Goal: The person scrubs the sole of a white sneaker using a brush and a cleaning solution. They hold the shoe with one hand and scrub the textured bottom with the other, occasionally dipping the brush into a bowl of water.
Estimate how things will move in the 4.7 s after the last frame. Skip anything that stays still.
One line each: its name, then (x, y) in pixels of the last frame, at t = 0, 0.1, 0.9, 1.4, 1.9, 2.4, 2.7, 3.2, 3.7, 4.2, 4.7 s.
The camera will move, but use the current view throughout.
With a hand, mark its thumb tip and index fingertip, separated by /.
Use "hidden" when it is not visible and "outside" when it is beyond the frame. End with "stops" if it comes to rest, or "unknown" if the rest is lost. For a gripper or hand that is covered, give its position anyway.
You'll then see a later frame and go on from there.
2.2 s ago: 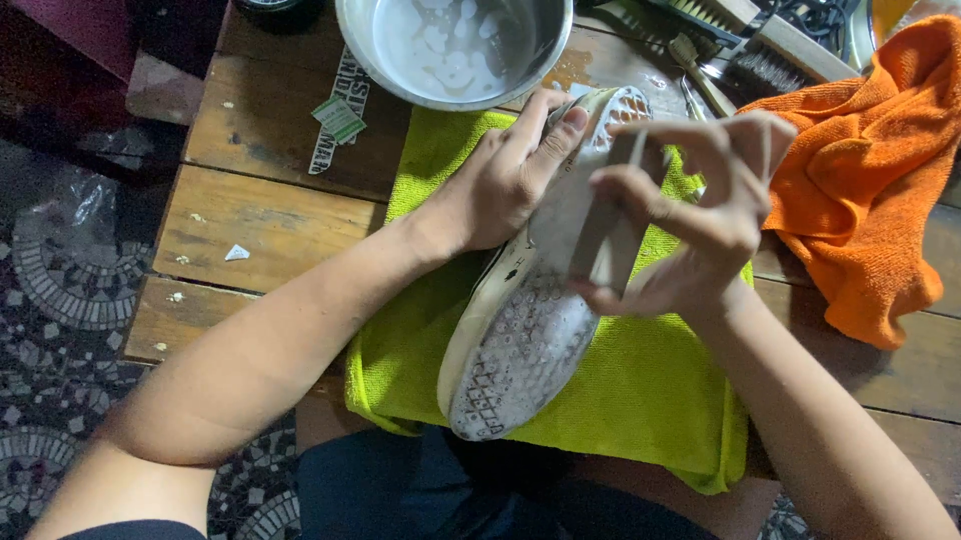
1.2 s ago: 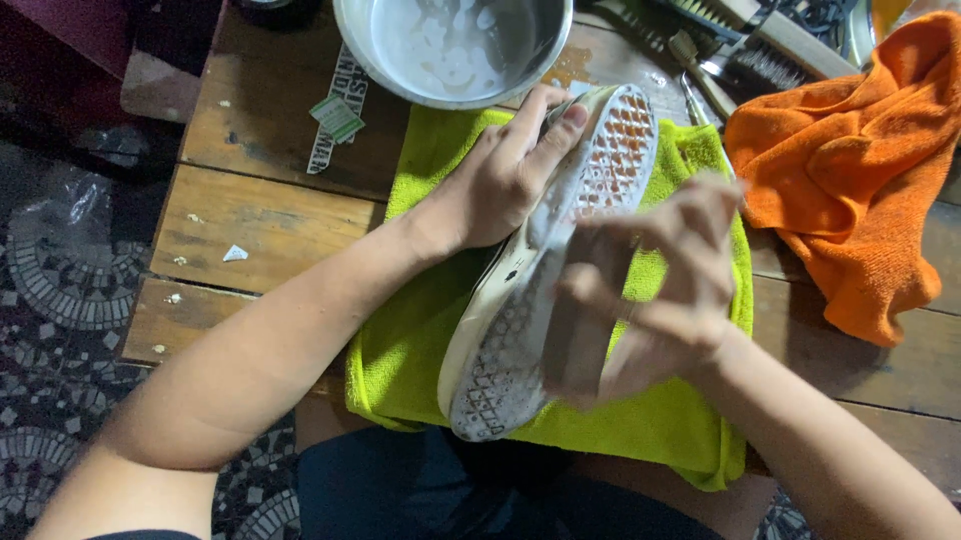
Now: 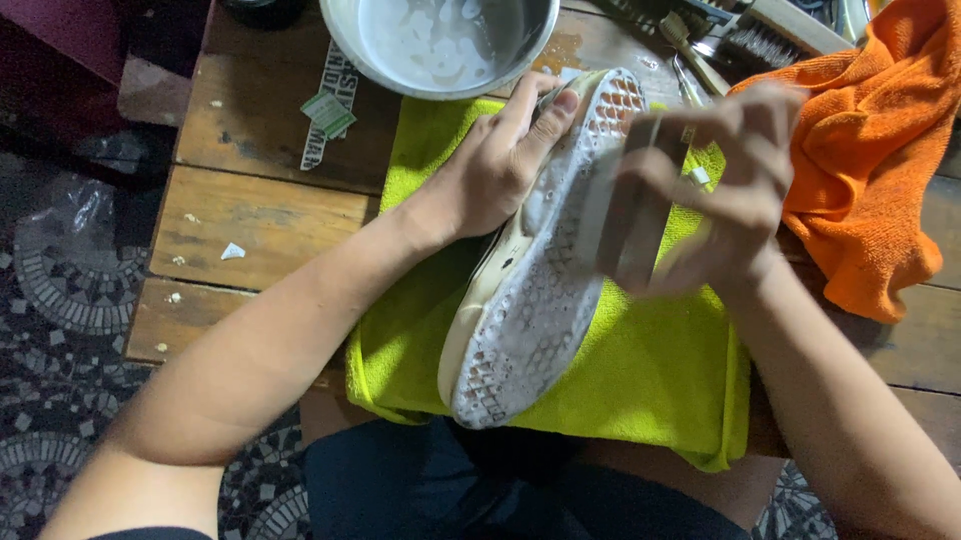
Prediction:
wooden block scrub brush with white bristles: (634, 202) (646, 141) (643, 145) (641, 175) (588, 258) (609, 240) (611, 229) (631, 181) (630, 169) (634, 170) (642, 119)
right hand: (605, 253)/(623, 156) (615, 211)/(635, 117) (627, 197)/(643, 125) (623, 223)/(631, 149) (576, 306)/(577, 230) (593, 294)/(585, 227) (592, 280)/(592, 199) (612, 238)/(622, 152) (604, 239)/(610, 144) (605, 232)/(626, 119) (608, 190)/(634, 83)

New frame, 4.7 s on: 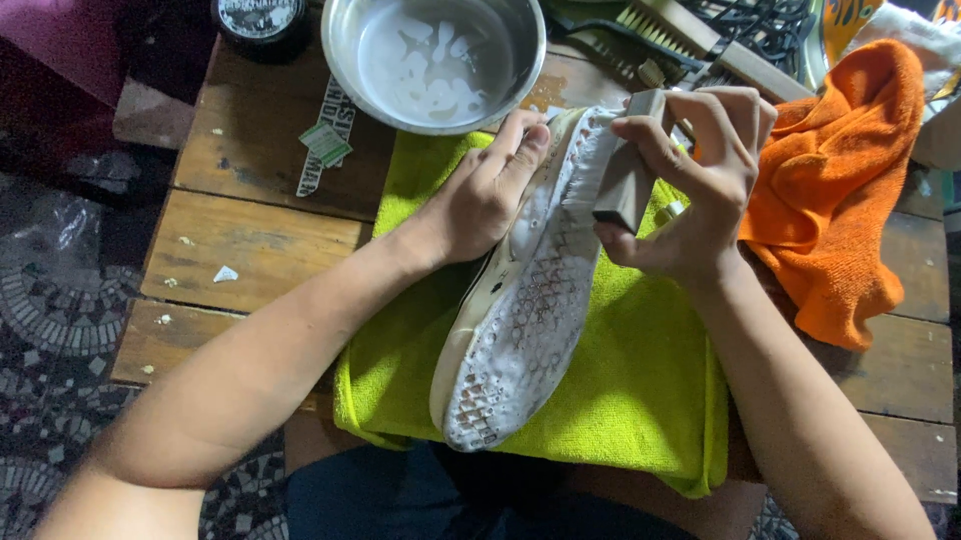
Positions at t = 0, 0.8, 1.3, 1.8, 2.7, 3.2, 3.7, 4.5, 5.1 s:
wooden block scrub brush with white bristles: (622, 159) (587, 257) (588, 251) (616, 182) (586, 277) (622, 185) (596, 236) (610, 203) (594, 240)
left hand: (539, 137)/(553, 151) (547, 160)/(555, 128) (541, 136)/(554, 146) (542, 129)/(554, 150) (545, 159)/(556, 124) (545, 132)/(555, 146) stops
right hand: (591, 222)/(615, 126) (561, 248)/(572, 208) (570, 278)/(574, 207) (573, 246)/(604, 146) (569, 314)/(578, 224) (572, 263)/(615, 155) (563, 303)/(578, 201) (569, 264)/(602, 166) (555, 311)/(576, 207)

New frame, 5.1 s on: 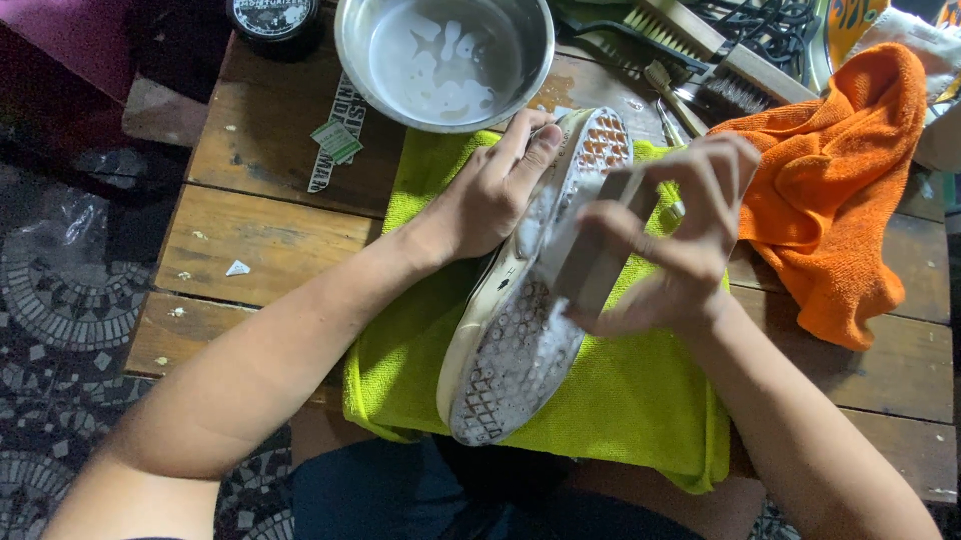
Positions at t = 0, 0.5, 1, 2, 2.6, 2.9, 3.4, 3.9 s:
wooden block scrub brush with white bristles: (598, 243) (584, 296) (591, 250) (572, 311) (602, 228) (579, 295) (603, 218) (616, 215)
right hand: (559, 312)/(580, 212) (552, 348)/(561, 255) (554, 320)/(572, 215) (539, 297)/(569, 247) (563, 300)/(588, 199) (547, 325)/(565, 250) (573, 286)/(588, 194) (583, 277)/(599, 194)

